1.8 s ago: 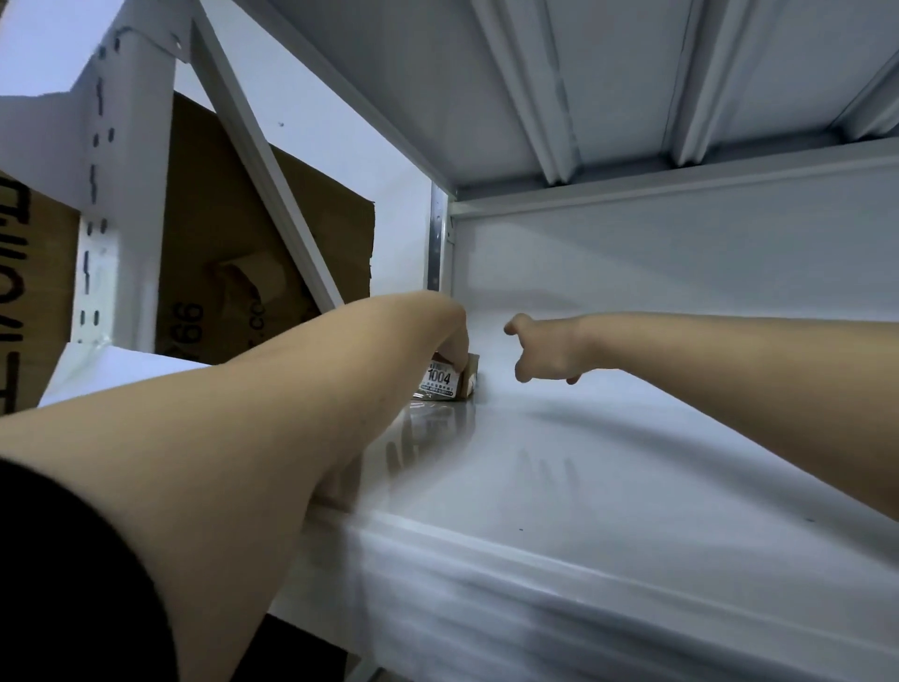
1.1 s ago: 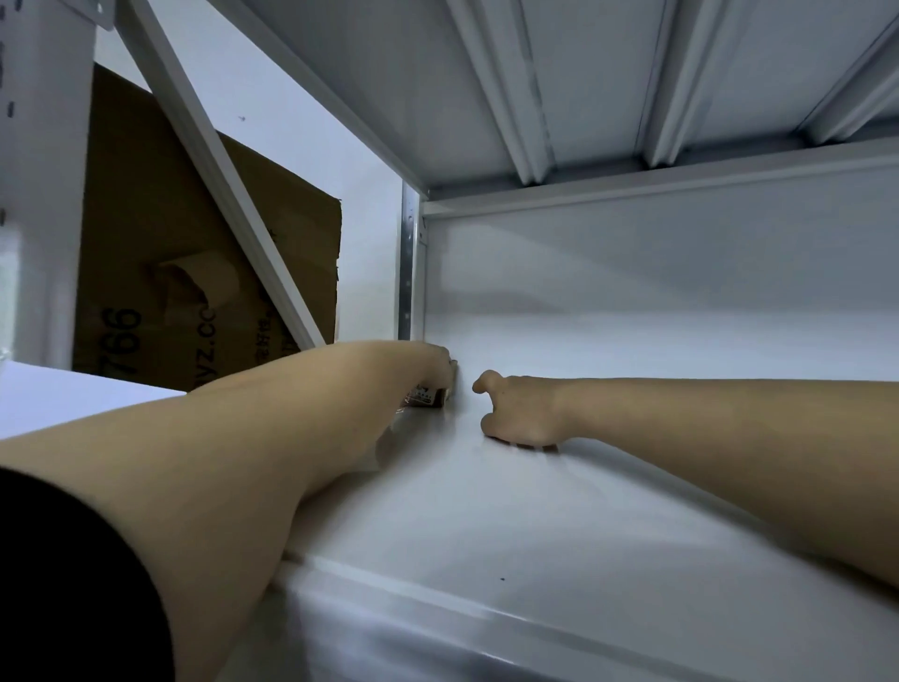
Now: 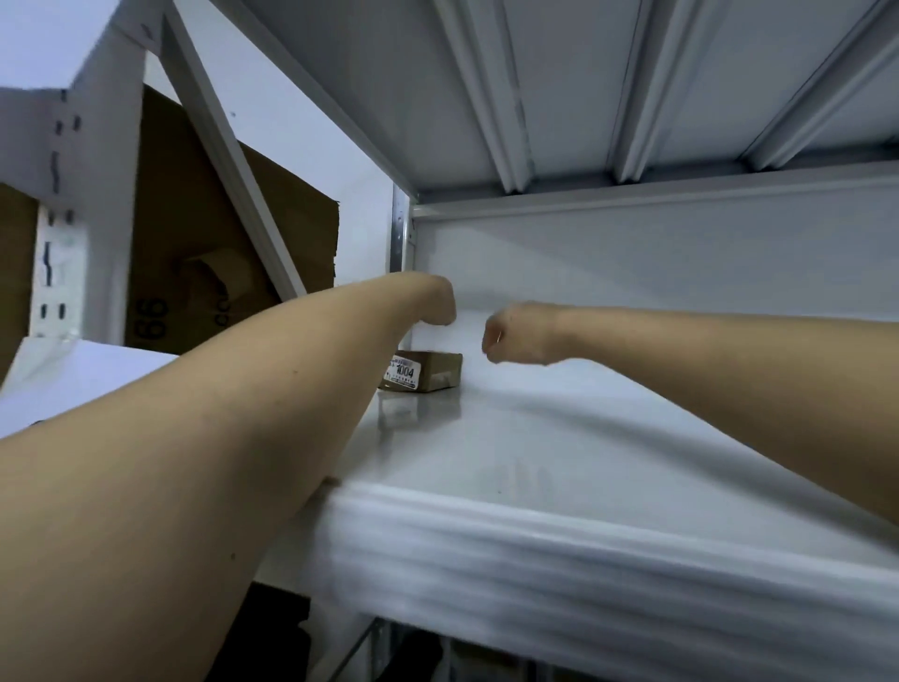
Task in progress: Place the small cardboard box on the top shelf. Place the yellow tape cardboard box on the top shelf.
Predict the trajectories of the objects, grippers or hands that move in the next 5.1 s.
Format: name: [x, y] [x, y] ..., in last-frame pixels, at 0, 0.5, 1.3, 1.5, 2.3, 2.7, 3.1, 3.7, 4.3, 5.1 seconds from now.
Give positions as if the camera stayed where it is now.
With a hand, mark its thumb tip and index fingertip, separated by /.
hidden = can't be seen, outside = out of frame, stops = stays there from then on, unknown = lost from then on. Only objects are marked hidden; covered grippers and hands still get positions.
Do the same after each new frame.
yellow taped cardboard box: hidden outside outside outside outside outside outside [555, 673] [572, 620] outside
left hand: [437, 316]/[429, 319] [617, 301]/[608, 324] unknown
right hand: [488, 353]/[490, 355] [650, 319]/[637, 323] unknown

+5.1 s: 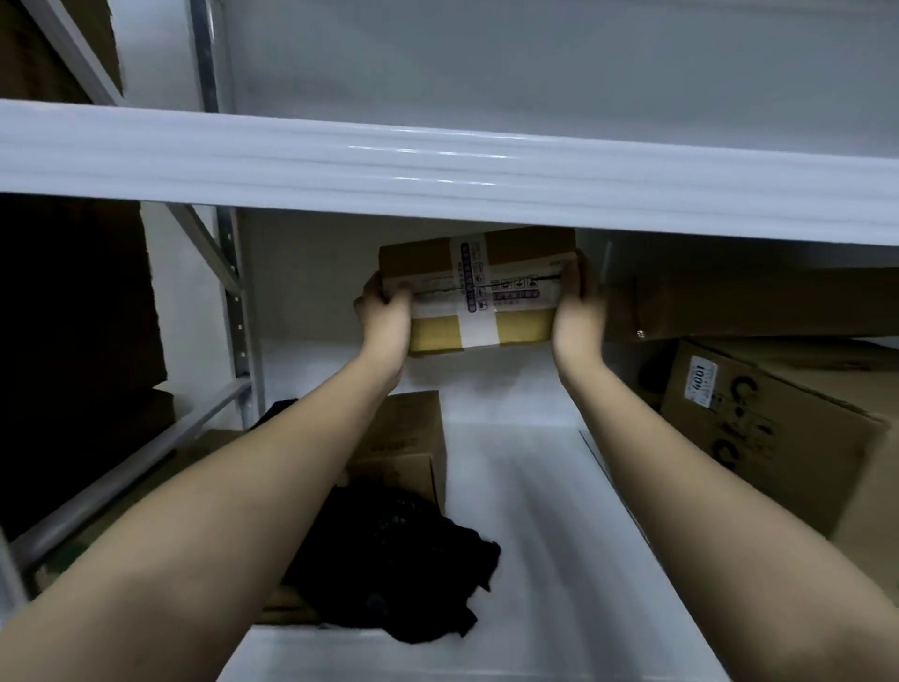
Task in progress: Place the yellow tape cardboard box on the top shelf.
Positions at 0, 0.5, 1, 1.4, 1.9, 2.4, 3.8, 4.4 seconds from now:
yellow taped cardboard box: [479, 290] hidden hidden hidden outside outside outside outside
left hand: [403, 283]/[399, 272] [442, 307]/[425, 300] [509, 358]/[488, 327] [564, 463]/[463, 298] unknown
right hand: [571, 263]/[571, 252] [677, 305]/[669, 300] [828, 364]/[786, 348] outside unknown

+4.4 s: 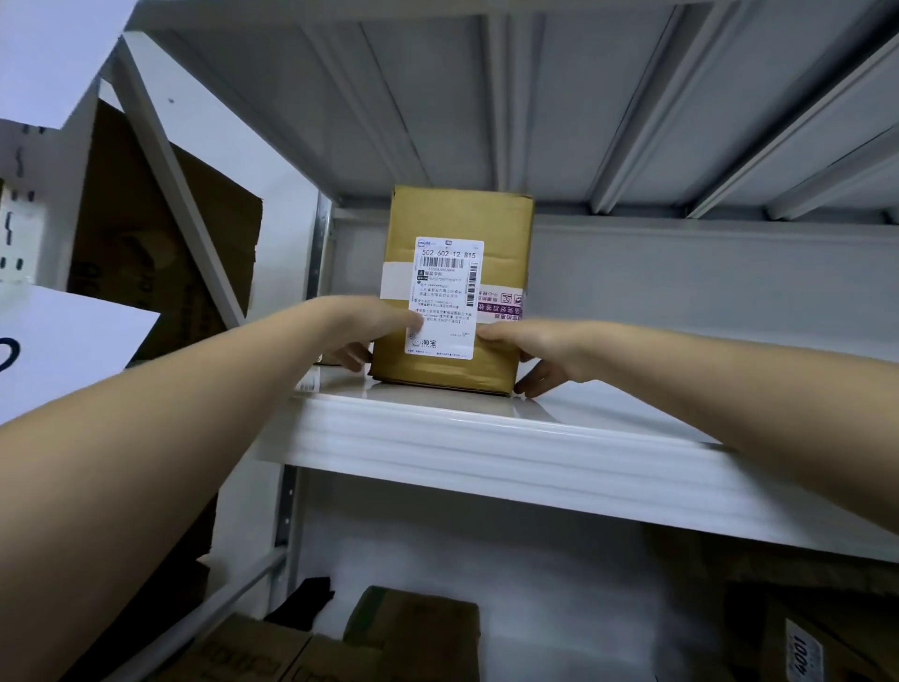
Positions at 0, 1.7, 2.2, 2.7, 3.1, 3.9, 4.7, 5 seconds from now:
small cardboard box labeled 1004: [329, 360] [329, 360] [303, 331] [302, 336] [304, 339] [309, 339] stops
yellow taped cardboard box: [455, 291] [385, 303] [377, 303] [369, 303] [373, 304] [378, 303] [370, 302] [387, 309]
right hand: [477, 331]/[487, 342] [415, 345]/[443, 341] [419, 359]/[440, 348] [402, 359]/[404, 348] [397, 371]/[403, 345] [377, 364]/[396, 350] [389, 356]/[421, 372] [465, 334]/[487, 346]

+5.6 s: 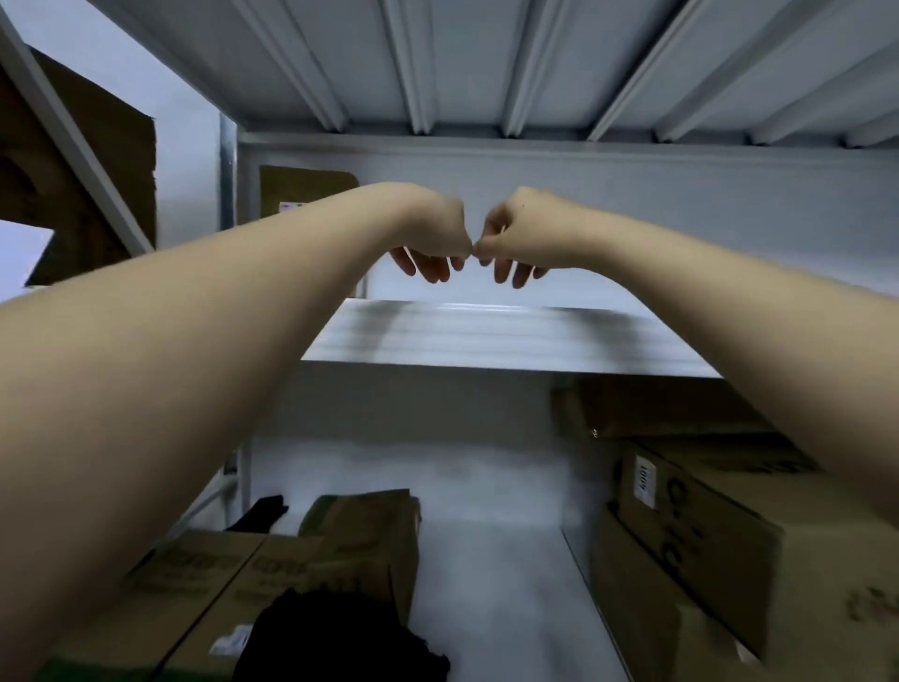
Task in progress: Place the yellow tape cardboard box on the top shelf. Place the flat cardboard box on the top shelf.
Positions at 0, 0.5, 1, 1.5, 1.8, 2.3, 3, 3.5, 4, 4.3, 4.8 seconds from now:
flat cardboard box with green stripe: [337, 513] [337, 513] [337, 513] [337, 513] [337, 513] [337, 513] [337, 513] [357, 515] [362, 515] [364, 513] [390, 483]
left hand: [467, 250]/[459, 268] [522, 284]/[529, 286] [480, 473]/[487, 469] [412, 521]/[422, 522] [393, 496]/[400, 497] [363, 465]/[368, 468] [324, 485]/[328, 501] [322, 492]/[312, 502] [326, 509]/[317, 521] [333, 496]/[327, 517] [350, 455]/[347, 468]
right hand: [473, 250]/[483, 266] [557, 287]/[550, 297] [503, 481]/[503, 474] [481, 527]/[473, 532] [471, 515]/[460, 521] [442, 501]/[437, 509] [424, 497]/[418, 508] [426, 501]/[420, 523] [423, 510]/[414, 534] [424, 513]/[412, 531] [449, 481]/[434, 490]

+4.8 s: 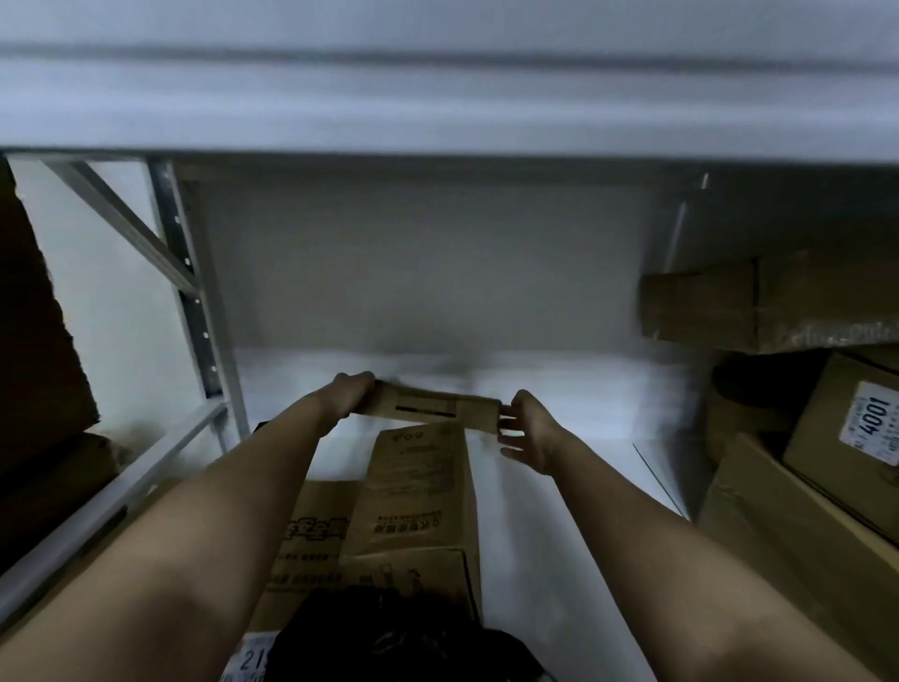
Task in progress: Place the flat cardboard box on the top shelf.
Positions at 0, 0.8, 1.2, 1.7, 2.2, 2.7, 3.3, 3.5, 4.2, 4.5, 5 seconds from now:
flat cardboard box with green stripe: [428, 406] [528, 370] [556, 414] [534, 569] outside hidden hidden hidden hidden outside outside
left hand: [372, 374]/[368, 390] [439, 319]/[404, 337] [450, 364]/[447, 378] [371, 520]/[372, 497] outside/[315, 614] unknown
right hand: [512, 403]/[489, 414] [609, 352]/[608, 370] [663, 415]/[652, 402] [694, 536]/[660, 525] outside unknown

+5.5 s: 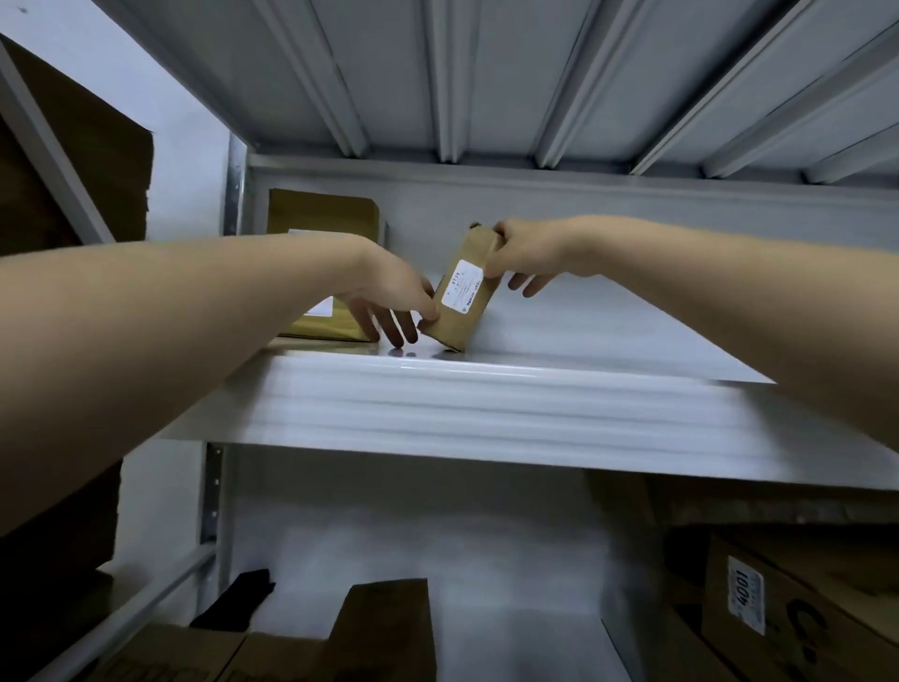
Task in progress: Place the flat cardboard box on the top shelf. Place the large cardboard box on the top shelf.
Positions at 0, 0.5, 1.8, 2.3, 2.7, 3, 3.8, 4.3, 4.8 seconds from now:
flat cardboard box with green stripe: [462, 287] [430, 307] [400, 327] [408, 322] stops
left hand: [439, 318]/[434, 318] [388, 318]/[400, 312] [331, 322]/[339, 323] [347, 279]/[336, 287] [402, 269]/[390, 283] [476, 277]/[471, 278] [854, 403]/[802, 391] [844, 602]/[830, 593] outside/[830, 667]
right hand: [480, 267]/[485, 255] [404, 295]/[408, 243] [441, 324]/[440, 312] [448, 308]/[468, 275] [483, 285]/[502, 293] [525, 287]/[528, 299] outside outside outside

